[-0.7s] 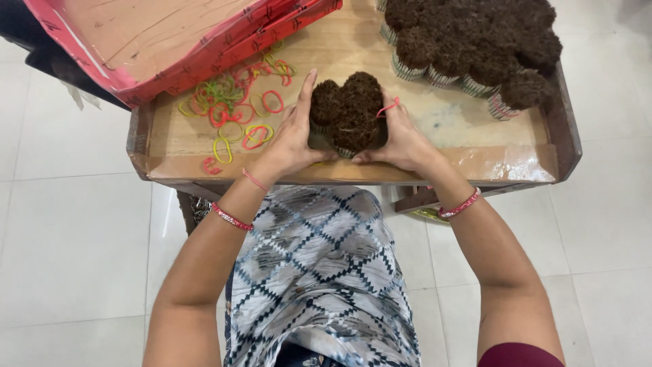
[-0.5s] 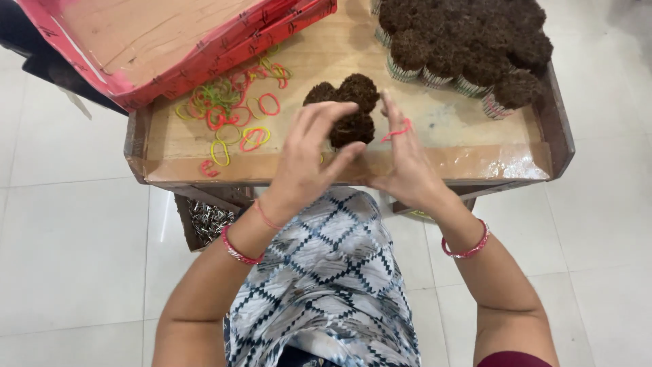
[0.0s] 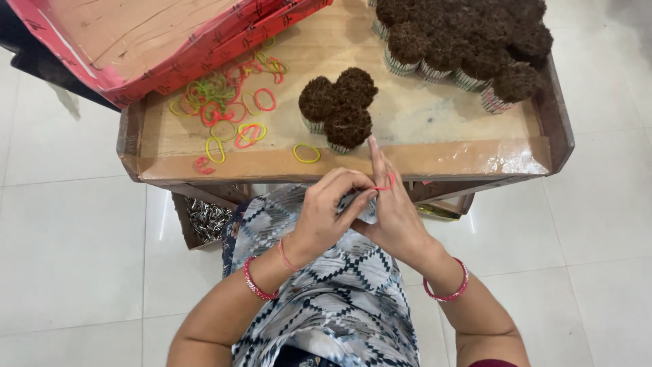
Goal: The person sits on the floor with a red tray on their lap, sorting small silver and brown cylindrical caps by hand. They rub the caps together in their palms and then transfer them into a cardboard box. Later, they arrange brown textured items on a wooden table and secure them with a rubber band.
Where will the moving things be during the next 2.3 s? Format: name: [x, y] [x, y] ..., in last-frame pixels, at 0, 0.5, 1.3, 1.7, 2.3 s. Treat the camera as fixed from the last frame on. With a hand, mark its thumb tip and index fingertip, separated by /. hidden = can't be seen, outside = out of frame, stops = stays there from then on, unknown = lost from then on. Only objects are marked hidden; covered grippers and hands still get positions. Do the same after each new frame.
red rubber band: [385, 183] [341, 193] [340, 104] [347, 130] [340, 90]
left hand: [373, 197]/[369, 186] [281, 206]/[285, 198] [278, 89]/[299, 67] [295, 143]/[318, 131] [280, 83]/[304, 34]
right hand: [350, 217]/[382, 142] [430, 193]/[419, 204] [379, 133]/[392, 72] [392, 129]/[382, 112] [380, 138]/[392, 50]

